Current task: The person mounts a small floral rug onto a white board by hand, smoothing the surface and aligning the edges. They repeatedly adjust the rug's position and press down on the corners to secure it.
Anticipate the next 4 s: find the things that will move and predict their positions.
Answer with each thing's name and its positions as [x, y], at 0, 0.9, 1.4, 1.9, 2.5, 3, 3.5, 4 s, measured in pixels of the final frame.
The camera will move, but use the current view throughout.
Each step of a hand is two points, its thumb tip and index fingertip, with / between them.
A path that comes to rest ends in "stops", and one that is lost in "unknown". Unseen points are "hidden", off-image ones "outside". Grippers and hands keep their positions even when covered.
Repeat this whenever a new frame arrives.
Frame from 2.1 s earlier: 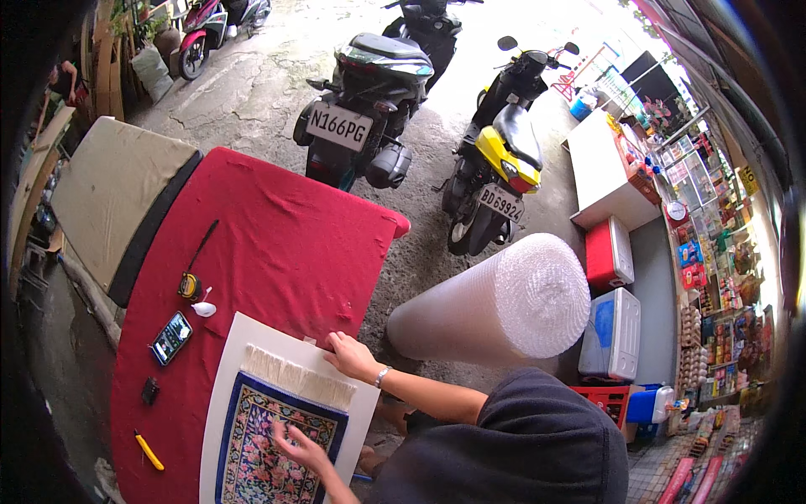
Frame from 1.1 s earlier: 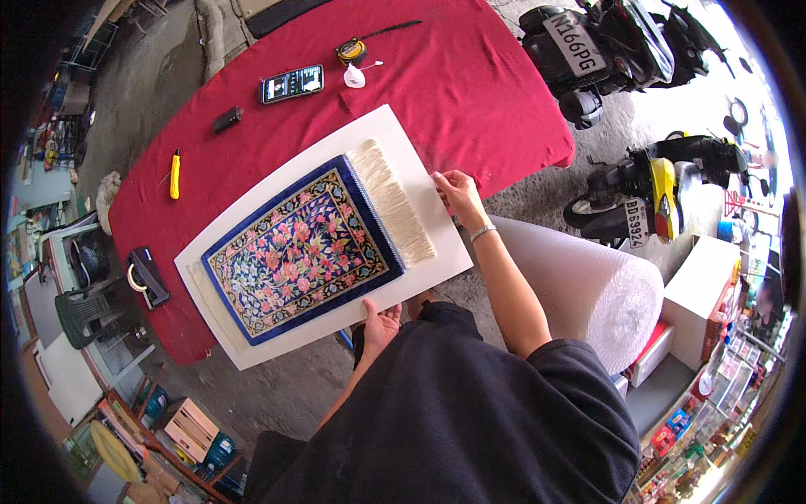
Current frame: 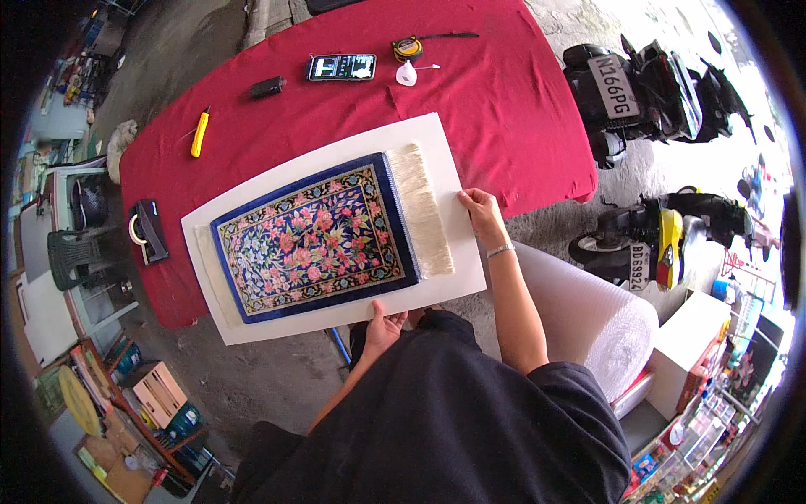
floral rug mounted on white board: [311, 242] [319, 226] [314, 243] stops
left hand: [372, 302]/[388, 297] [371, 321]/[381, 312] [369, 325]/[384, 316] [370, 322]/[382, 312] [370, 322]/[383, 313] [370, 321]/[384, 313] [370, 320]/[383, 311] [324, 336]/[340, 318]
right hand: [459, 191]/[454, 200] [432, 119]/[431, 117] [435, 107]/[436, 109] [433, 117]/[434, 117] [430, 117]/[431, 117] [439, 111]/[442, 112] [434, 108]/[434, 108] [512, 120]/[516, 122]

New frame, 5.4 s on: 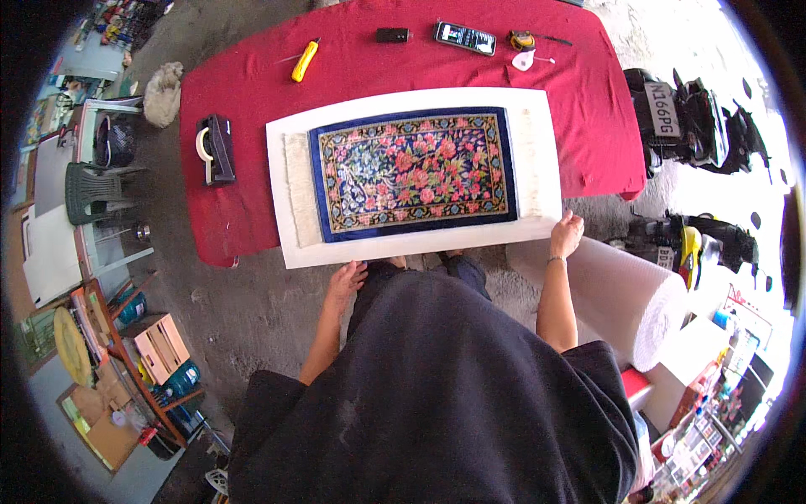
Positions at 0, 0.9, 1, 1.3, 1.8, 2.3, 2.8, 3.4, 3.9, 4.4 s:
floral rug mounted on white board: [416, 173] [410, 171] [410, 171] [410, 171] [410, 171] [410, 171] [416, 171] [416, 173] [464, 146] [478, 141]
left hand: [351, 262]/[360, 265] [357, 183]/[349, 160] [362, 181]/[350, 156] [360, 178]/[346, 156] [349, 159]/[320, 138] [349, 156]/[319, 135] [365, 104]/[364, 89] [376, 100]/[372, 95] [398, 63]/[394, 62] [383, 106]/[371, 120]
right hand: [569, 210]/[570, 217] [477, 295]/[480, 297] [480, 288]/[485, 289] [457, 199]/[471, 182] [444, 135]/[460, 108] [479, 135]/[490, 115] [443, 266]/[444, 263] [404, 245]/[411, 238] [477, 233]/[485, 221] [560, 212]/[560, 198]

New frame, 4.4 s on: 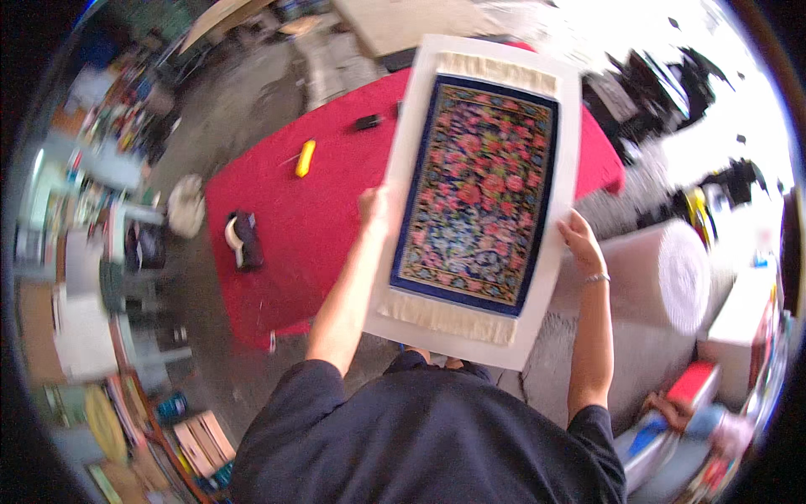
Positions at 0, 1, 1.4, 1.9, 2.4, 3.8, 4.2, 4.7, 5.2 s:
floral rug mounted on white board: [479, 192] [388, 215] [388, 212] [383, 219] stops
left hand: [398, 184]/[391, 197] [327, 261]/[339, 272] [339, 260]/[342, 272] [342, 280]/[334, 276] [391, 336]/[383, 314] [336, 276]/[332, 262] stops
right hand: [564, 226]/[561, 216] [446, 190]/[453, 187] [451, 183]/[460, 177] [527, 316]/[532, 318] [520, 334]/[519, 337] [447, 385]/[452, 387] [441, 382]/[444, 385] stops

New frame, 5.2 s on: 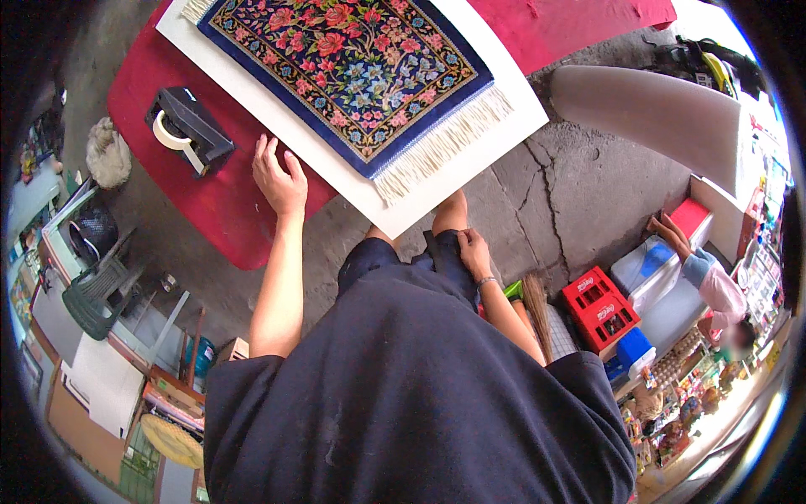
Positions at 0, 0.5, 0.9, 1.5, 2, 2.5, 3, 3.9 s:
right hand: [459, 232]/[462, 232] [462, 231]/[464, 231] [473, 224]/[474, 227] [487, 207]/[489, 207] [504, 183]/[503, 185] [529, 170]/[530, 171] [526, 187]/[526, 189] [518, 208]/[518, 211]

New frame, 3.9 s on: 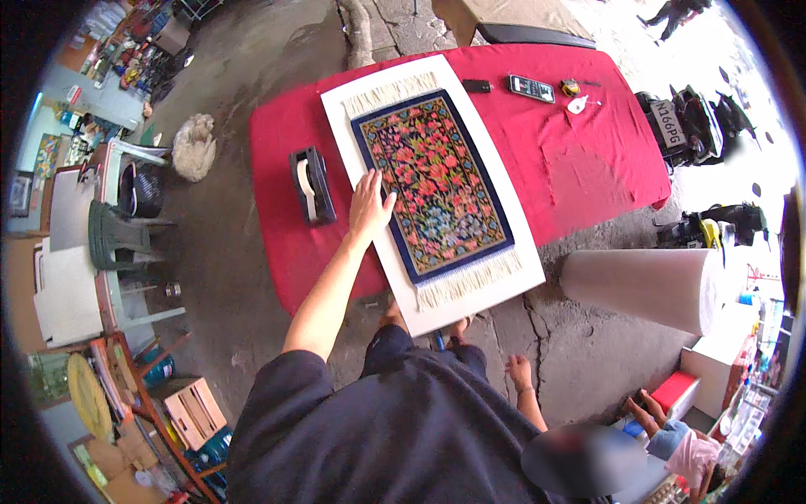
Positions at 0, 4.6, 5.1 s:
left hand: [392, 194]/[376, 170] [118, 386]/[121, 382] [134, 359]/[138, 356]

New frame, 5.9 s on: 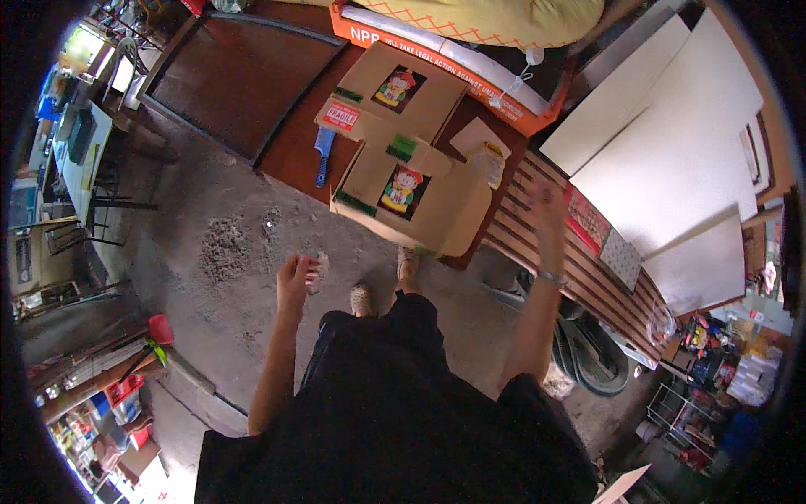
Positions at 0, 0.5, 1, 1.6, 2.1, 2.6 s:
small yellow and clear packet: [487, 164] [487, 164] [494, 162] [503, 163] [571, 149] [603, 163]
small white paper sheet: [477, 142] [477, 142] [477, 142] [504, 137] [492, 117] [498, 145]
left hand: [306, 258]/[315, 264] [379, 209]/[379, 215] [474, 179]/[470, 166] [492, 134]/[486, 127] [475, 108]/[465, 103] [479, 135]/[470, 126]
right hand: [529, 185]/[537, 178] [487, 173]/[495, 179] [501, 179]/[504, 178] [501, 171]/[503, 168] [565, 168]/[572, 156] [605, 184]/[613, 172]

